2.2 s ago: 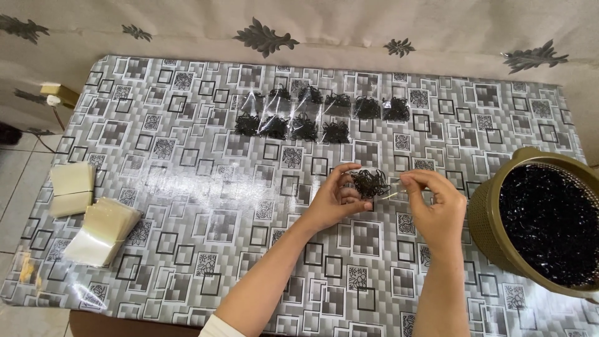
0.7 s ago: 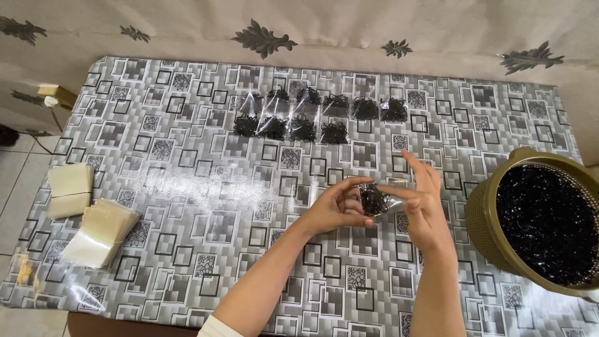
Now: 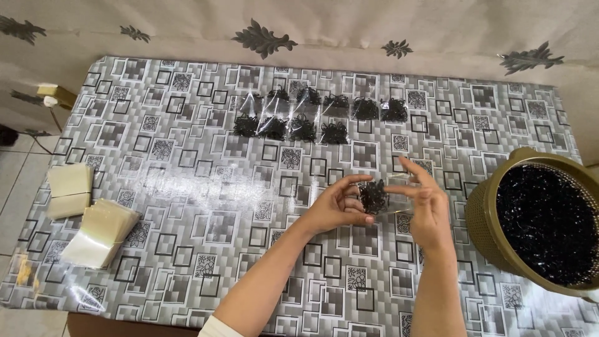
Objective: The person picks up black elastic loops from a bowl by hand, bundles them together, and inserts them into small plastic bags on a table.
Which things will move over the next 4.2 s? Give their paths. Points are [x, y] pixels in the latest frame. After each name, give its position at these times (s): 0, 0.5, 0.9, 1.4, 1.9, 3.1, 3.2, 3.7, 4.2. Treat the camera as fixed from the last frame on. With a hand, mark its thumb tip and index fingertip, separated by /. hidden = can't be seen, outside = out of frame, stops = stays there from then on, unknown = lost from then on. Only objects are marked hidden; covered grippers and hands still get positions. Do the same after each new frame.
clear bag of black elastic loops: [376, 197] [377, 196] [377, 195] [377, 194] [375, 204] [362, 196] [365, 197] [362, 199] [358, 207]
left hand: [372, 225]/[372, 176] [372, 226]/[372, 177] [371, 224]/[370, 176] [372, 224]/[370, 176] [372, 206]/[375, 194] [355, 179]/[364, 178] [362, 189]/[365, 187] [363, 187]/[358, 184] [355, 196]/[358, 189]
right hand: [433, 187]/[387, 194] [441, 194]/[393, 188] [417, 181]/[398, 192] [412, 175]/[402, 182] [386, 188]/[383, 196] [371, 191]/[375, 181] [371, 191]/[374, 183] [365, 192]/[363, 181] [366, 203]/[361, 192]

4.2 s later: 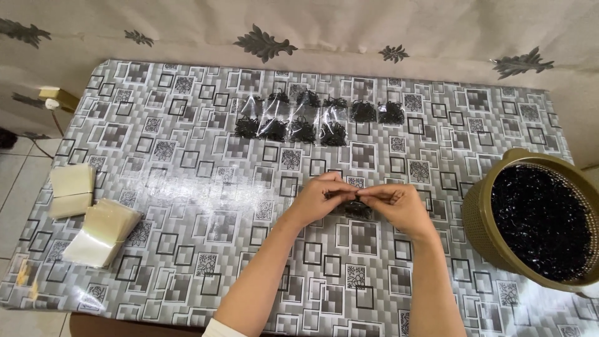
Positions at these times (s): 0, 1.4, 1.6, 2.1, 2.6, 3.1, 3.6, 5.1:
clear bag of black elastic loops: [357, 205] [355, 202] [359, 204] [358, 192] [360, 191] [359, 192] [354, 186] [365, 137]
left hand: [353, 194]/[356, 188] [356, 196]/[356, 187] [357, 200]/[357, 194] [346, 180]/[336, 159] [354, 184]/[352, 173] [354, 182]/[353, 181] [345, 179]/[339, 156] [337, 169]/[336, 162]
right hand: [364, 202]/[359, 191] [365, 201]/[360, 186] [370, 207]/[364, 196] [372, 184]/[389, 171] [367, 190]/[369, 176] [370, 186]/[366, 182] [360, 191]/[375, 173] [373, 141]/[386, 127]

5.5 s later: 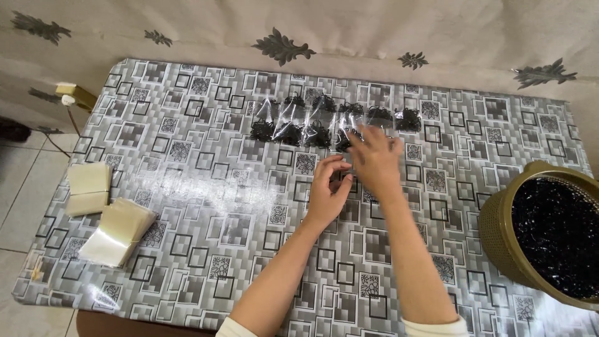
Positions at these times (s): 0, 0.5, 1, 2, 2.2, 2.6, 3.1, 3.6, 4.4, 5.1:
left hand: [350, 175]/[350, 167] [345, 174]/[344, 169] [318, 162]/[309, 162] [309, 163]/[294, 141] [311, 161]/[292, 136] [314, 159]/[299, 138] [312, 158]/[297, 137] [302, 164]/[299, 141] [307, 166]/[304, 146] [310, 168]/[315, 152]
right hand: [350, 147]/[347, 136] [338, 156]/[337, 141] [320, 155]/[315, 140] [379, 154]/[383, 137] [381, 157]/[381, 141] [381, 159]/[376, 148] [365, 157]/[376, 147] stops

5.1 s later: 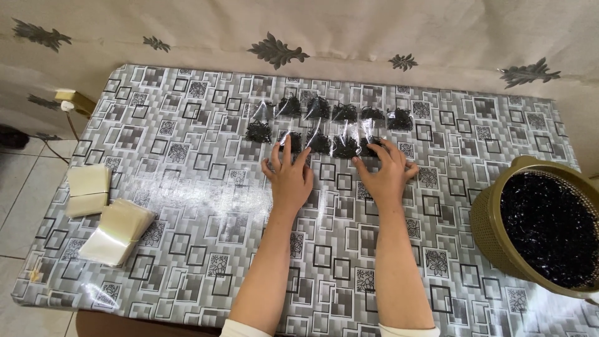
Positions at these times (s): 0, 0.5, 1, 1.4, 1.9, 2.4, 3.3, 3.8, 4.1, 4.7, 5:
left hand: [305, 168]/[310, 152] [264, 160]/[254, 134] [268, 151]/[265, 127] [269, 157]/[267, 138] [269, 156]/[267, 138] [269, 153]/[267, 139] [270, 152]/[266, 139] [270, 152]/[266, 138] [270, 152]/[266, 138] [258, 147]/[252, 132] [177, 199]/[174, 173]
right hand: [356, 159]/[368, 148] [355, 159]/[369, 146] [372, 154]/[367, 146] [372, 155]/[366, 146] [369, 155]/[366, 148] [368, 157]/[366, 148] [354, 160]/[369, 149] [353, 160]/[369, 147] [354, 160]/[369, 147] [358, 157]/[376, 142] [368, 151]/[381, 141]

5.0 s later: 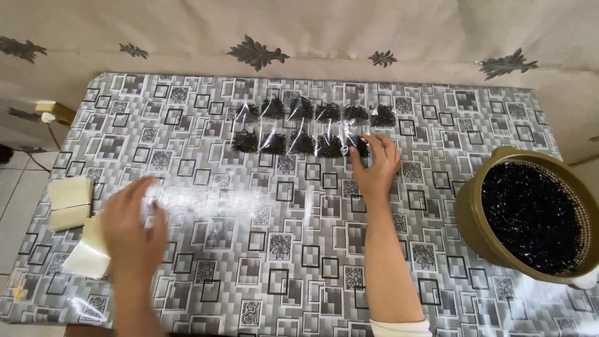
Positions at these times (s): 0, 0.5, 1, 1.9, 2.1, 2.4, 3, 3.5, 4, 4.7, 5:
empty clear plastic bag: hidden hidden [93, 248] [85, 264] [201, 224] [324, 192] [335, 187] [335, 188] [335, 188] [335, 185] [336, 182]
left hand: [158, 205]/[153, 179] [103, 289]/[96, 251] [78, 282]/[97, 256] [59, 261]/[67, 264] [188, 226]/[191, 210] [325, 190]/[319, 179] [328, 177]/[329, 178] [333, 179]/[331, 178] [331, 176]/[329, 176] [333, 184]/[333, 179] [336, 188]/[335, 178]
right hand: [351, 147]/[363, 136] [356, 146]/[365, 135] [355, 147]/[364, 136] [356, 146]/[363, 139] [362, 147]/[367, 140] [367, 151]/[366, 148] [342, 182]/[346, 175] [341, 185]/[348, 181] [340, 183]/[347, 179] [334, 190]/[334, 188] [339, 189]/[336, 188]

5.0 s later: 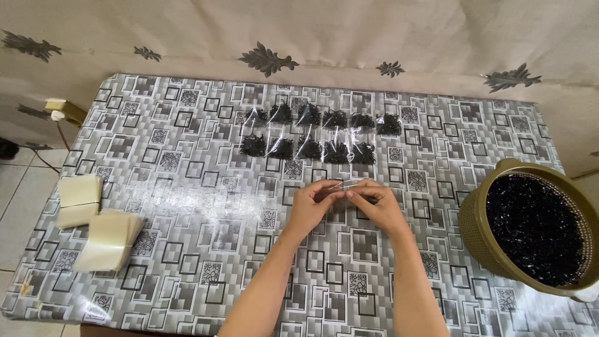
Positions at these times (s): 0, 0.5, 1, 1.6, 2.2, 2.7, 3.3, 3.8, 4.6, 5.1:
pinch of black elastic loops: hidden hidden hidden hidden hidden hidden hidden hidden [518, 202] [463, 168]
left hand: [343, 194]/[343, 184] [348, 198]/[346, 176] [335, 190]/[330, 171] [343, 199]/[344, 183] [343, 193]/[344, 181] [343, 193]/[343, 177] [341, 187]/[339, 175] stops
right hand: [346, 195]/[343, 194] [340, 198]/[338, 193] [375, 182]/[351, 186] [358, 193]/[343, 190] [365, 193]/[346, 191] [365, 192]/[342, 184] [388, 180]/[381, 180] [489, 213]/[491, 198] [509, 206]/[516, 204] [456, 174]/[459, 163]

